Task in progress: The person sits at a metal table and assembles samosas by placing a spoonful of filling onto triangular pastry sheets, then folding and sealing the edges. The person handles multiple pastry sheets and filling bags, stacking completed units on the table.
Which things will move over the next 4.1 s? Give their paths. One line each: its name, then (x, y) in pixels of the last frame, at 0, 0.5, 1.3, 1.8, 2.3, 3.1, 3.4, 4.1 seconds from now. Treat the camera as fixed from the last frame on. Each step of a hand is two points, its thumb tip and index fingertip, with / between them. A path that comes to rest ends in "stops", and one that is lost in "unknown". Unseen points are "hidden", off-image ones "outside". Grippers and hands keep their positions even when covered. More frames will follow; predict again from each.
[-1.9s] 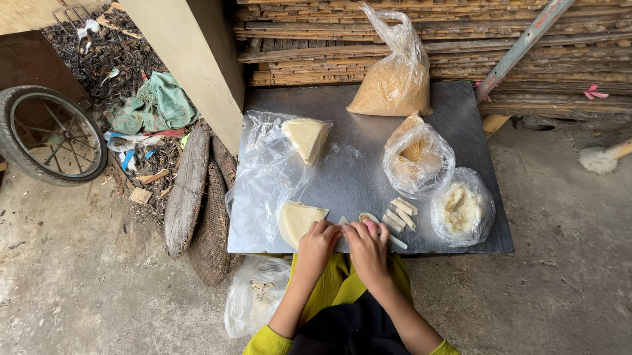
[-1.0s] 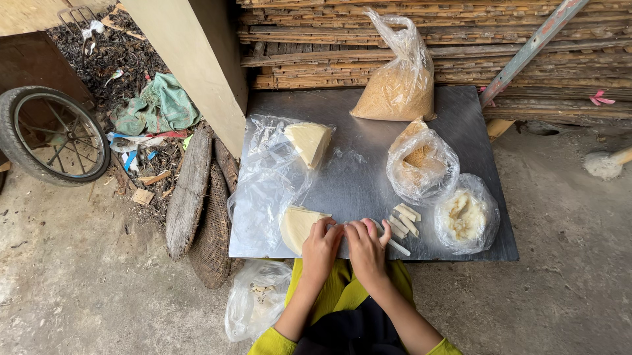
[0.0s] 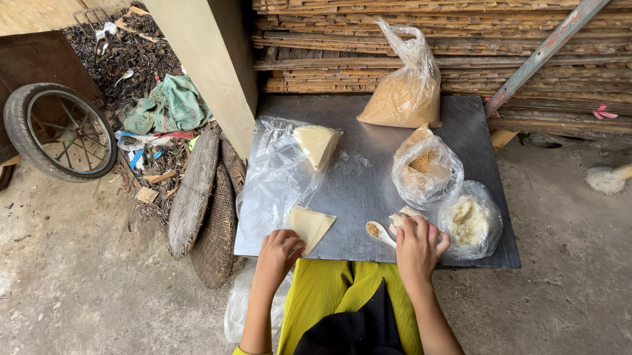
triangular pastry sheet: hidden hidden (325, 243) (319, 201) (343, 173) stops
triangular pastry sheet: hidden hidden hidden hidden hidden (304, 239) (303, 237) (323, 216)
left hand: (301, 250)/(301, 244) (294, 244)/(293, 237) (325, 252)/(328, 245) (313, 224)/(310, 214) (302, 246)/(299, 230) (299, 235)/(298, 230) (300, 236)/(298, 231) (303, 242)/(305, 235)
right hand: (397, 228)/(404, 219) (390, 249)/(397, 239) (323, 263)/(331, 242) (335, 202)/(333, 197) (358, 181)/(359, 180) (315, 236)/(316, 233) (314, 250)/(314, 237) (333, 213)/(329, 211)

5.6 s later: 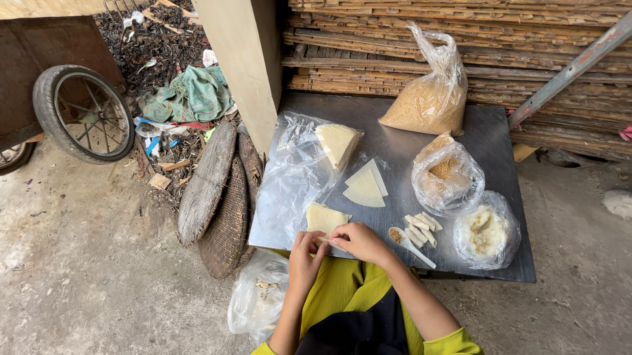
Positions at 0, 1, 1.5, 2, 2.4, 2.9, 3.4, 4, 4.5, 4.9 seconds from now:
small stack of triangular pastry sheets: (325, 220) (327, 223) (326, 223) (330, 223) (319, 228) (302, 229) (303, 222) (304, 221) (309, 221) (303, 225)
triangular pastry sheet: (331, 241) (358, 197) stops
triangular pastry sheet: hidden (338, 238) (338, 238) (347, 204) (355, 206) (361, 212) stops
triangular pastry sheet: hidden hidden hidden hidden hidden hidden (314, 238) (312, 238) (350, 221) (360, 229)
left hand: (326, 244)/(322, 235) (325, 247)/(324, 244) (326, 246)/(324, 242) (328, 222)/(324, 201) (308, 224)/(307, 218) (289, 239)/(278, 220) (313, 243)/(310, 236) (310, 243)/(307, 241) (318, 237)/(317, 232) (347, 247)/(347, 241)
right hand: (334, 241)/(333, 239) (365, 215)/(364, 210) (368, 222)/(368, 213) (360, 200)/(361, 195) (359, 218)/(362, 214) (367, 229)/(365, 224) (322, 248)/(322, 236) (317, 241)/(315, 235) (360, 230)/(360, 224) (372, 246)/(374, 241)

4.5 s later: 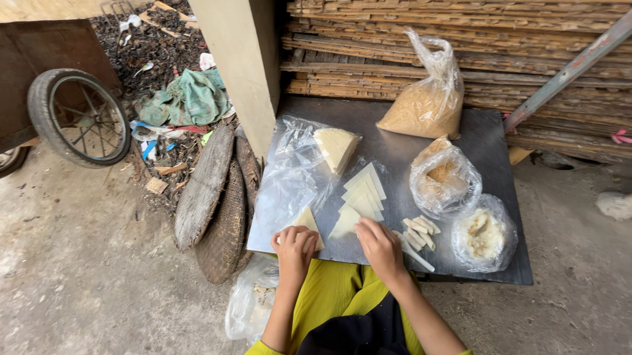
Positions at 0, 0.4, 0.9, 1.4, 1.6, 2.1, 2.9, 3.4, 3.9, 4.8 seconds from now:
triangular pastry sheet: (346, 223) (356, 231) stops
triangular pastry sheet: hidden hidden hidden (304, 239) (302, 239) (349, 209) (355, 241) (358, 245) stops
left hand: (315, 240)/(313, 235) (343, 249)/(343, 243) (301, 250)/(298, 243) (302, 248)/(298, 243) (304, 243)/(299, 235) (301, 235)/(291, 222) (345, 259)/(343, 255) (350, 262)/(349, 251) (455, 253)/(471, 258) (397, 275)/(405, 265)
right hand: (356, 232)/(356, 226) (368, 248)/(370, 242) (360, 252)/(362, 242) (307, 243)/(309, 240) (308, 237)/(309, 235) (349, 214)/(345, 210) (367, 264)/(367, 256) (485, 258)/(480, 234) (488, 259)/(479, 242) (437, 265)/(417, 242)

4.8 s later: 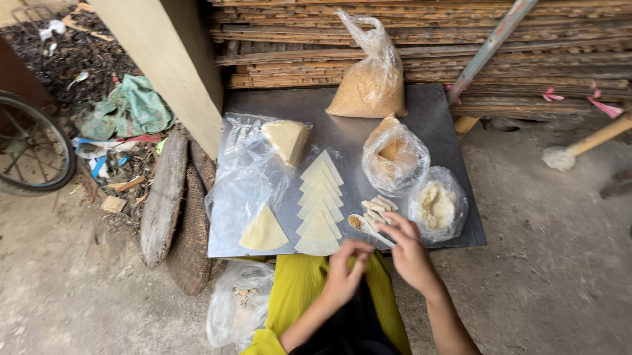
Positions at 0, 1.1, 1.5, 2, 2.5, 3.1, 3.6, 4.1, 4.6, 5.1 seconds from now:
left hand: (361, 260)/(368, 249) (329, 240)/(300, 208) (330, 238)/(300, 208) (330, 240)/(299, 208) (329, 239)/(299, 208) (328, 238)/(298, 208) (329, 238)/(299, 207) (328, 238)/(299, 207) (313, 226)/(304, 207) (315, 217)/(306, 197)
right hand: (398, 244)/(376, 225) (342, 228)/(323, 205) (346, 231)/(316, 220) (358, 225)/(324, 211) (351, 213)/(323, 192) (345, 218)/(317, 203) (344, 230)/(312, 217) (350, 198)/(328, 171) (337, 207)/(312, 186) (341, 196)/(317, 173)

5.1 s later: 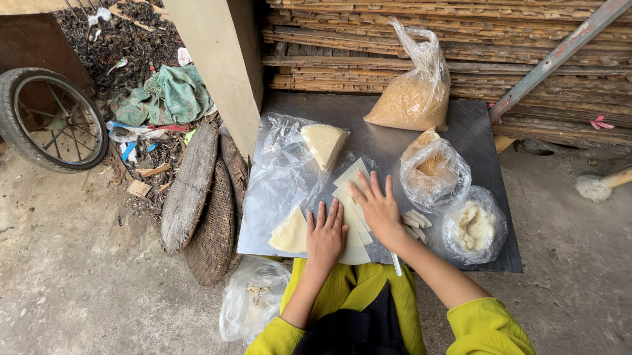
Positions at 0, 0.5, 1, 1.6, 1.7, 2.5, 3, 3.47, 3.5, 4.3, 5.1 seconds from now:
left hand: (347, 225)/(339, 204) (344, 225)/(340, 204) (346, 223)/(340, 204) (342, 207)/(340, 189) stops
right hand: (373, 206)/(352, 180) (376, 215)/(349, 194) (371, 206)/(352, 181) (377, 190)/(366, 166) (382, 184)/(371, 159) (379, 199)/(352, 180) (382, 174)/(365, 150) (373, 178)/(356, 156) (374, 178)/(357, 155) (371, 178)/(355, 156) (378, 173)/(371, 150)

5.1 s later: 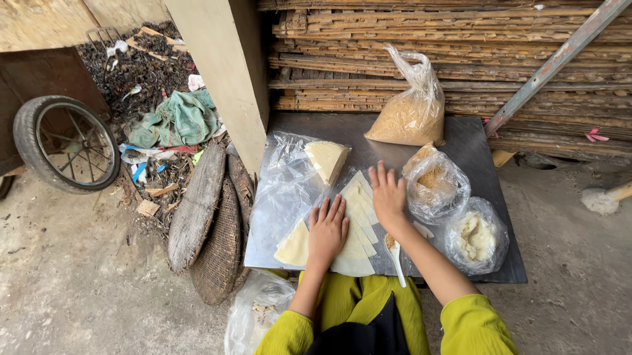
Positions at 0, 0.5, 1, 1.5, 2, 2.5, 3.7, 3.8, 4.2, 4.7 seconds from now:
white soup spoon: (394, 253) (394, 253) (394, 253) (394, 253) (394, 253) (394, 253) (434, 226) (454, 201) (421, 180) (449, 190)
left hand: (347, 219)/(342, 200) (346, 219)/(341, 200) (345, 217)/(340, 199) (402, 253)/(412, 250) (454, 257)/(465, 264) (456, 257)/(469, 264) (340, 273)/(341, 266) stops
right hand: (380, 187)/(373, 165) (375, 206)/(360, 184) (402, 234)/(396, 210) (468, 285)/(498, 250) (456, 281)/(485, 238) (466, 324)/(470, 297) (449, 237)/(445, 236) (472, 218)/(468, 217) (435, 176)/(435, 174) (472, 192)/(467, 192)

